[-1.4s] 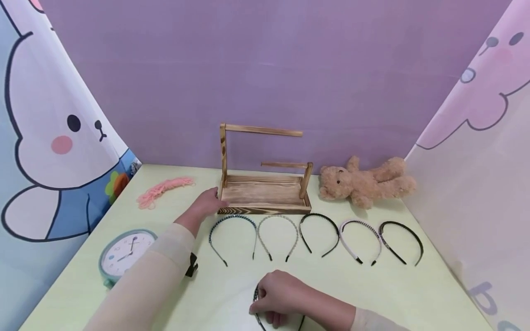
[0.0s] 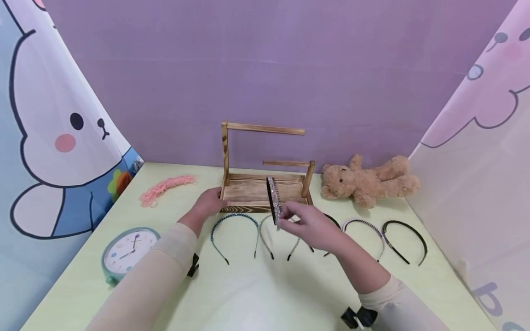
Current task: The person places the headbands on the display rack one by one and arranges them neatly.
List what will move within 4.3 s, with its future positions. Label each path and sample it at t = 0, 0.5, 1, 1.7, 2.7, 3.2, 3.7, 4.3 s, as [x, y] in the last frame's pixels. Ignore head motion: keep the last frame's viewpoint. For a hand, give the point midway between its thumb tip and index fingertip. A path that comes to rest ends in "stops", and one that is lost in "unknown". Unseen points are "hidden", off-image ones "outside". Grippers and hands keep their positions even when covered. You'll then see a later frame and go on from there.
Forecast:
black headband with pale pink beads: [273, 200] [264, 176] [272, 170] [306, 174] stops
right hand: [277, 225] [267, 196] [272, 185] [305, 187] [313, 187] [349, 192] [383, 218] unknown

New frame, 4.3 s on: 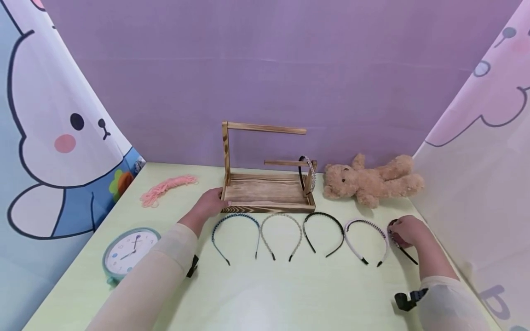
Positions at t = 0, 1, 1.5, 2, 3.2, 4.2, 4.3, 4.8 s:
black headband with purple beads: hidden [369, 206] [320, 207] [280, 191] [295, 177] stops

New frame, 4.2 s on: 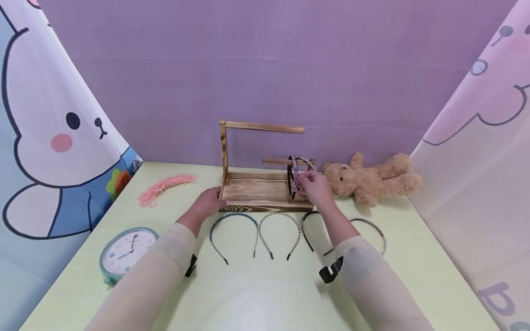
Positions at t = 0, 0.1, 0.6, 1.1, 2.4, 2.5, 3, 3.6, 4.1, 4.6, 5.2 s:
lilac headband: [367, 235] [367, 235] [367, 235] [359, 241] [351, 217] [347, 214] [321, 189] [273, 175] [266, 169] [279, 173] [281, 173]
right hand: [298, 176] [299, 176] [328, 187] [346, 226] [344, 210] [343, 207] [328, 195] [285, 186] [271, 180] [279, 181] [284, 183]

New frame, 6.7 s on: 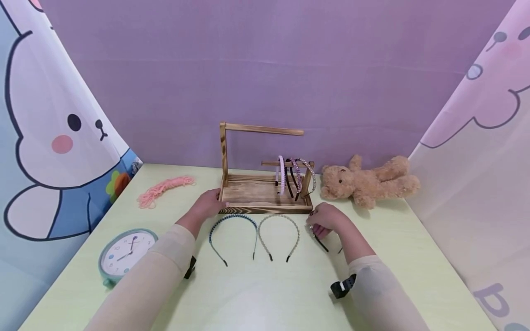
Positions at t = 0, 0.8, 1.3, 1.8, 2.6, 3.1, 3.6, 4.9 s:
black headband with silver beads: [323, 232] [331, 182] [329, 152] [321, 133] [283, 128] [247, 133] [234, 140] [232, 138]
right hand: [307, 223] [329, 183] [330, 161] [321, 147] [282, 142] [248, 147] [235, 150] [249, 180]

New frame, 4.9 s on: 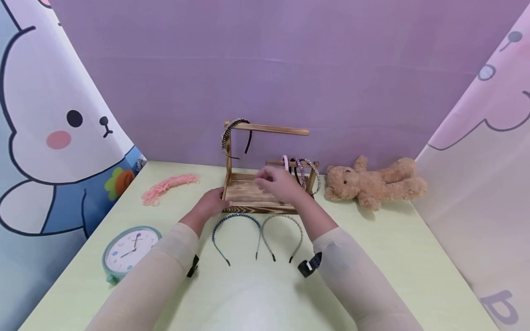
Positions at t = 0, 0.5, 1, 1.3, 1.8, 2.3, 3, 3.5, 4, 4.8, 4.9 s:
thin cream beaded headband: [282, 235] [282, 235] [282, 238] [280, 237] [288, 234] [300, 233] [318, 228] [327, 210] [340, 180] [326, 137] [323, 132]
right hand: [253, 180] [263, 225] [266, 238] [265, 238] [271, 236] [278, 228] [308, 217] [329, 201] [343, 180] [333, 150] [329, 147]

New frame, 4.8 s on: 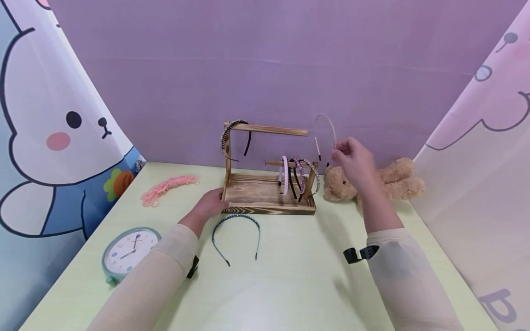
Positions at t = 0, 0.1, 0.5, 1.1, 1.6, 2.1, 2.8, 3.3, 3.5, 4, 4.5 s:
thin cream beaded headband: [325, 138] [322, 133] [300, 130] [263, 137] [251, 141] stops
right hand: [332, 150] [328, 147] [307, 144] [268, 148] [256, 153] [254, 155] [255, 155] [260, 157] [262, 165] [248, 209] [255, 225]

